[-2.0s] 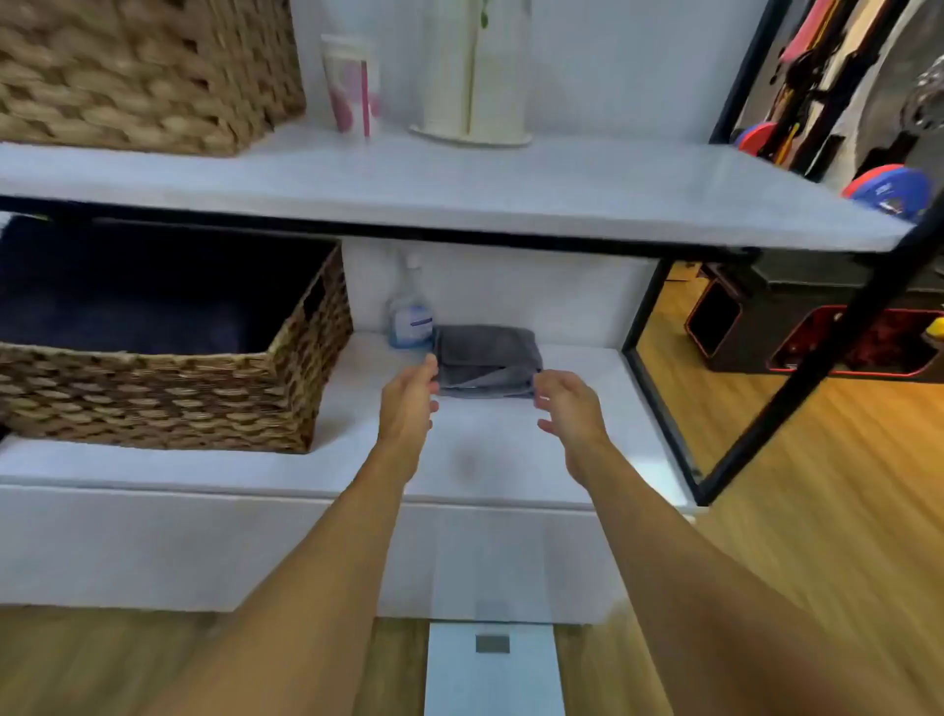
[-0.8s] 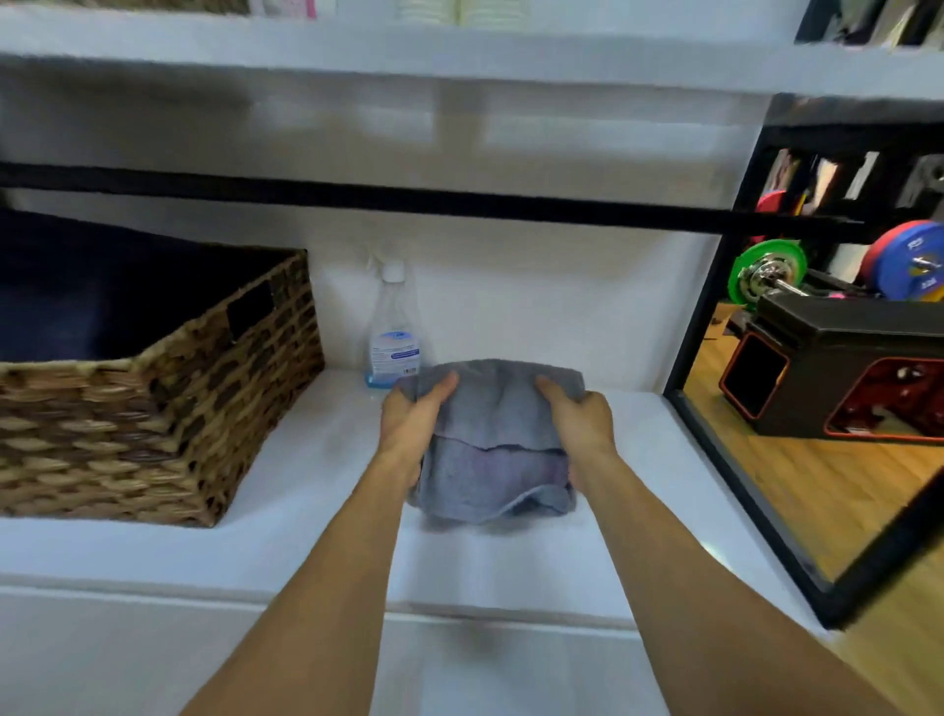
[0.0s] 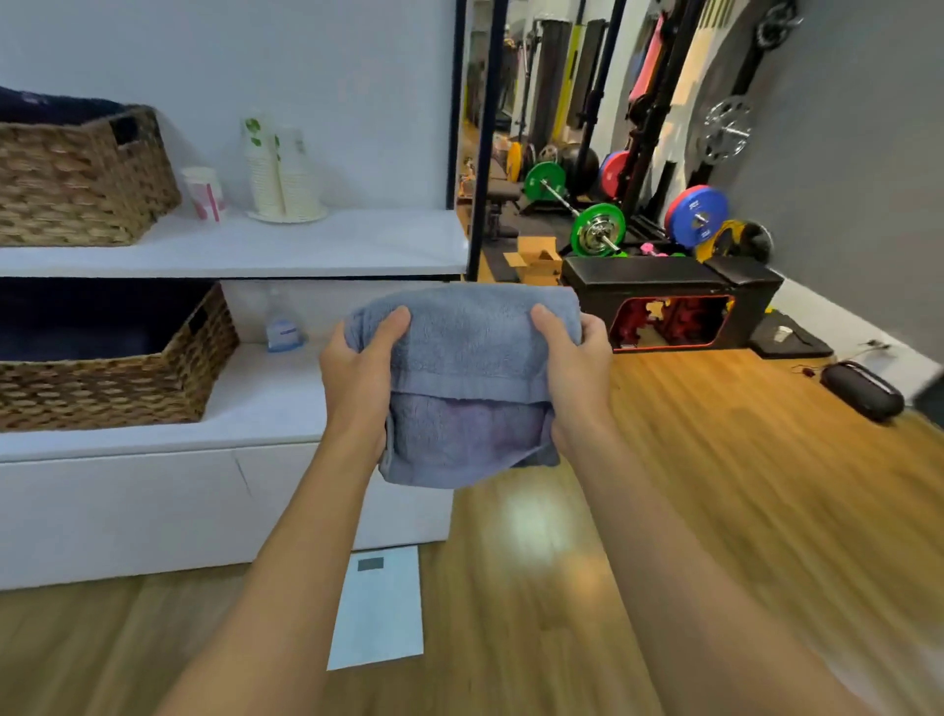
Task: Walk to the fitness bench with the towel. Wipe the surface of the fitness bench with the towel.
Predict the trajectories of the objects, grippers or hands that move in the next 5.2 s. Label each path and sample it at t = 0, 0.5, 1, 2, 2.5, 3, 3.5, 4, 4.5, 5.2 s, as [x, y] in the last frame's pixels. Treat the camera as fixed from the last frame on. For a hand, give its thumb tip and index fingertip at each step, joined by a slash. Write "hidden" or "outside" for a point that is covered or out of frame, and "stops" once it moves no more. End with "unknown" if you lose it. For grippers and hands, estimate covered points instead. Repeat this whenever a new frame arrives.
grey folded towel: [466, 382] [674, 291] [649, 184] [514, 124] [478, 108] [455, 98] [434, 95] [433, 99] [446, 117] [477, 142]
left hand: [405, 311]/[394, 314] [643, 229]/[619, 225] [643, 161]/[626, 156] [507, 104]/[504, 106] [472, 94]/[470, 97] [448, 86]/[447, 90] [428, 85]/[427, 89] [431, 89]/[430, 93] [447, 111]/[448, 114] [473, 147]/[474, 150]
right hand: [538, 307]/[551, 316] [732, 243]/[740, 243] [642, 157]/[649, 136] [518, 114]/[517, 120] [482, 101]/[484, 102] [459, 90]/[461, 91] [438, 89]/[440, 89] [437, 94]/[440, 96] [450, 113]/[452, 115] [475, 144]/[478, 140]

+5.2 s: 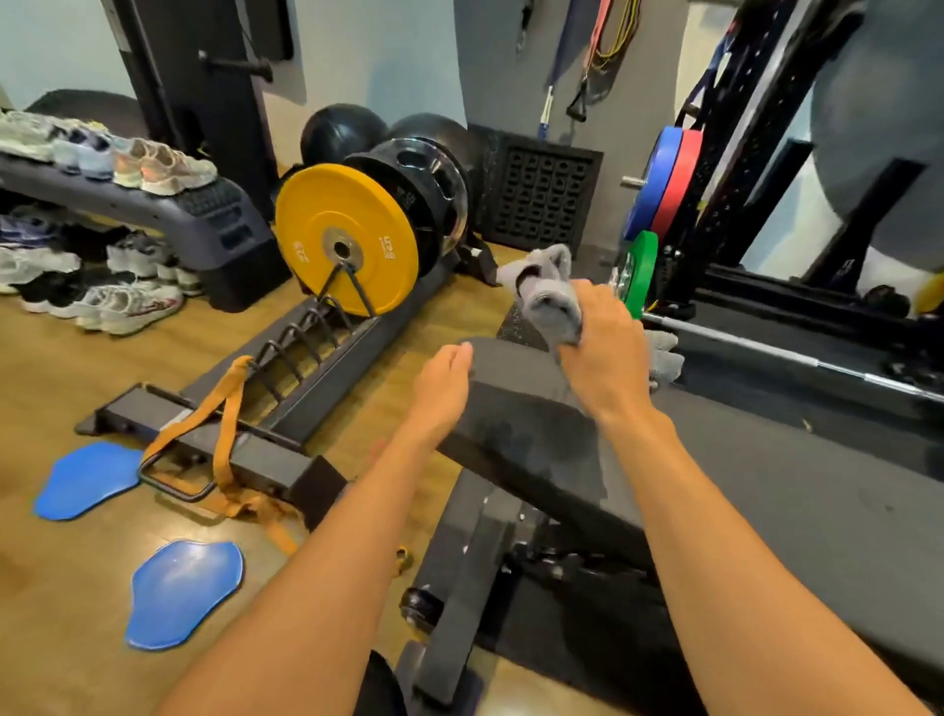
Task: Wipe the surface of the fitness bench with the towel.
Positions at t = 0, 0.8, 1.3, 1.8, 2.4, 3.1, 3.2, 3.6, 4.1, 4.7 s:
grey folded towel: [583, 317] [547, 404] [520, 366] [512, 439] [586, 407] [643, 411] [661, 457] [700, 430] [780, 553] [782, 471]
left hand: [462, 343]/[476, 359] [464, 328]/[458, 339] [447, 304]/[465, 338] [473, 302]/[484, 333] [536, 323]/[534, 332] [588, 330]/[584, 342] [600, 339]/[584, 366] [646, 353]/[647, 364] [723, 379]/[704, 410] [722, 366]/[705, 369]
right hand: [561, 334]/[561, 295] [506, 372]/[525, 372] [489, 325]/[501, 334] [478, 403]/[494, 413] [557, 368]/[570, 379] [616, 370]/[627, 382] [629, 414]/[643, 427] [668, 378]/[678, 392] [740, 495]/[754, 517] [746, 421]/[754, 437]

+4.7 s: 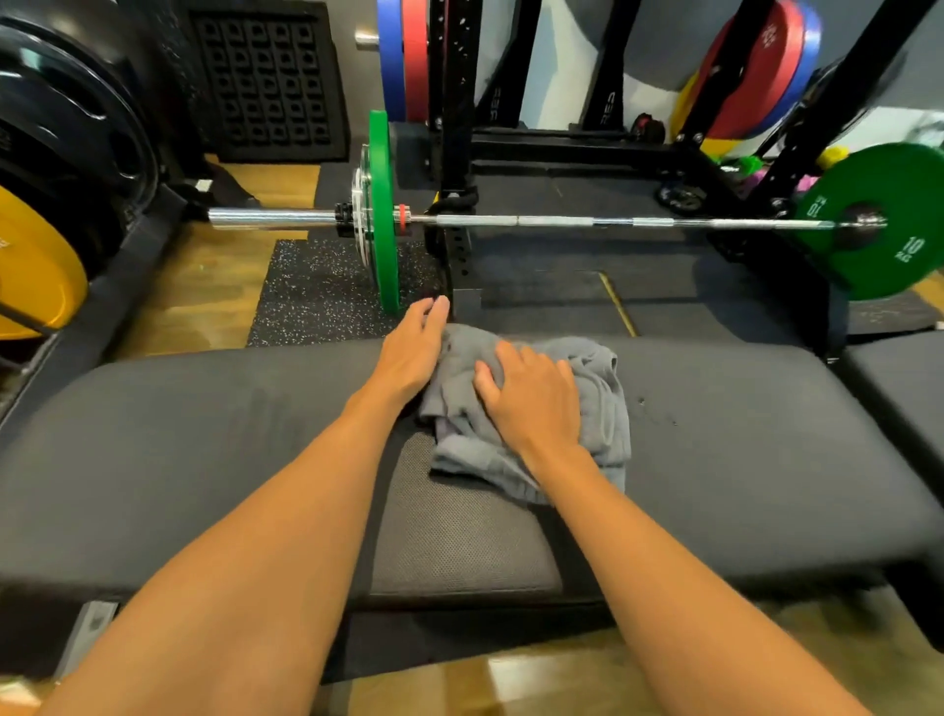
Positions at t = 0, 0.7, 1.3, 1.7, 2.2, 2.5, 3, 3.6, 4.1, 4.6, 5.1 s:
grey folded towel: [531, 410] [569, 354] [640, 397] [682, 443] [687, 377] [735, 457] [742, 397] [857, 516] [796, 370] [878, 450] [938, 366]
left hand: [443, 301]/[439, 302] [501, 299]/[494, 293] [545, 314]/[554, 325] [566, 314]/[565, 341] [620, 317]/[602, 354] [633, 331]/[616, 336] [674, 310]/[648, 333] [714, 323]/[697, 348] [712, 313]/[697, 351] [783, 316]/[765, 335] [801, 317]/[759, 320]
right hand: [482, 365]/[499, 377] [530, 308]/[547, 326] [600, 342]/[608, 358] [637, 395]/[653, 412] [652, 327]/[659, 343] [690, 402]/[702, 419] [707, 340]/[708, 356] [809, 467]/[820, 485] [756, 322]/[769, 342] [826, 389]/[836, 413] [924, 304]/[933, 337]

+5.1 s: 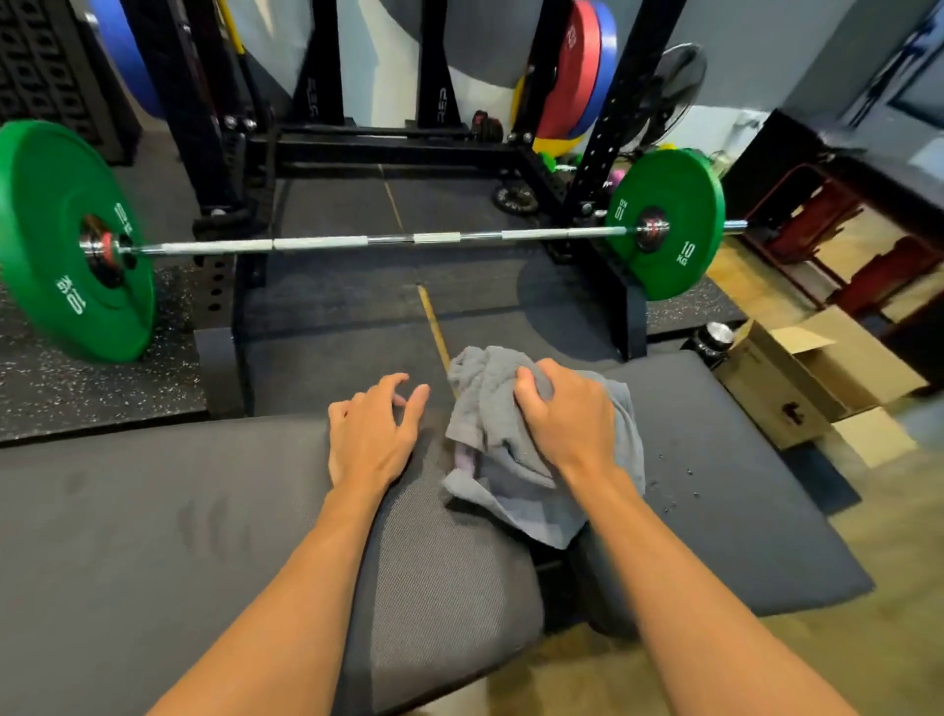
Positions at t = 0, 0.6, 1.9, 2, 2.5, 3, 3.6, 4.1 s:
grey folded towel: [540, 440] [613, 457] [675, 495] [712, 537] [669, 382] [745, 485] [807, 534] [701, 381]
left hand: [421, 388]/[412, 382] [528, 384]/[515, 375] [599, 354]/[584, 390] [639, 369]/[622, 378] [627, 350]/[607, 345] [622, 349]/[608, 379] [656, 353]/[631, 376] [691, 361]/[644, 342]
right hand: [526, 370]/[542, 404] [566, 423]/[580, 418] [640, 454]/[653, 468] [672, 491]/[685, 505] [642, 348]/[650, 368] [716, 432]/[720, 453] [774, 488]/[783, 509] [698, 332]/[696, 339]

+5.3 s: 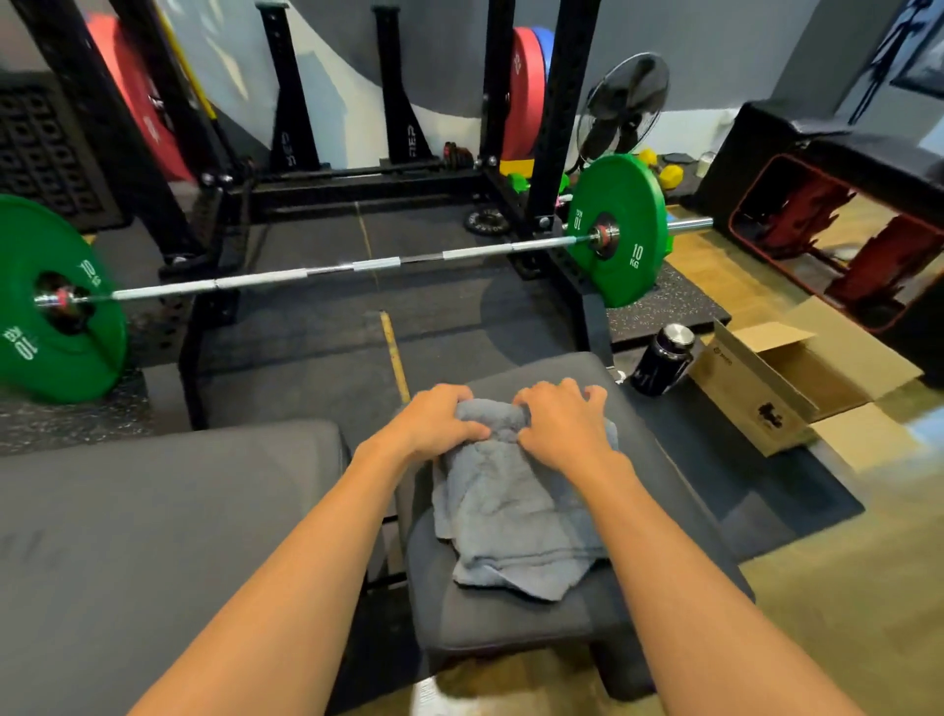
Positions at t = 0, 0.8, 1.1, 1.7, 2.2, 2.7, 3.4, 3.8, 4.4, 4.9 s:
grey folded towel: [522, 495] [479, 449] [476, 449] [482, 462] [512, 575] [521, 406] [582, 442] [633, 520] [573, 385] [586, 534]
left hand: [490, 432]/[470, 425] [399, 396]/[404, 392] [382, 391]/[391, 390] [391, 380]/[405, 415] [445, 393]/[447, 391] [440, 379]/[445, 369] [507, 381]/[509, 375] [515, 393]/[514, 398] [511, 401]/[503, 372] [490, 392]/[507, 384]
right hand: [528, 424]/[517, 401] [412, 422]/[433, 402] [424, 414]/[446, 414] [434, 412]/[454, 420] [464, 521]/[482, 514] [478, 364]/[491, 366] [539, 391]/[551, 401] [586, 463]/[594, 460] [534, 347]/[539, 342] [521, 493]/[553, 462]

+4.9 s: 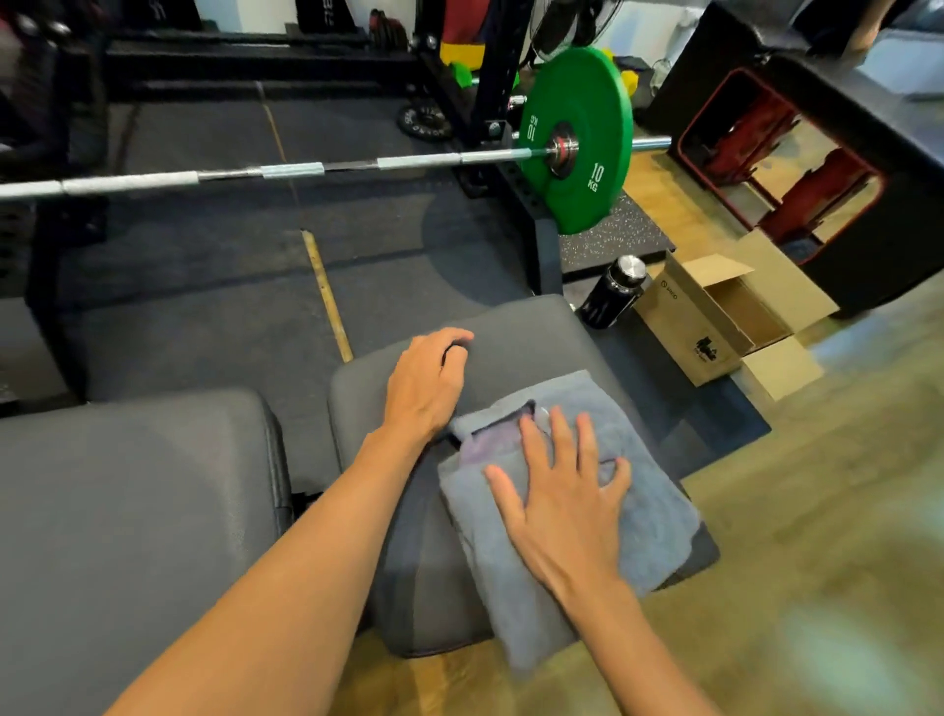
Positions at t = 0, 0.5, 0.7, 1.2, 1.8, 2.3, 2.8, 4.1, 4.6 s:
grey folded towel: [565, 509] [471, 349] [458, 414] [351, 525] [149, 605] [157, 490] [115, 459] outside outside
left hand: [455, 351]/[472, 338] [377, 327]/[386, 293] [366, 328]/[385, 317] [260, 418]/[259, 406] [52, 426]/[71, 423] outside outside outside outside
right hand: [494, 470]/[524, 427] [415, 304]/[426, 306] [392, 379]/[410, 349] [291, 440]/[316, 425] [114, 547]/[158, 512] [107, 465]/[143, 435] [59, 416]/[99, 400] outside outside

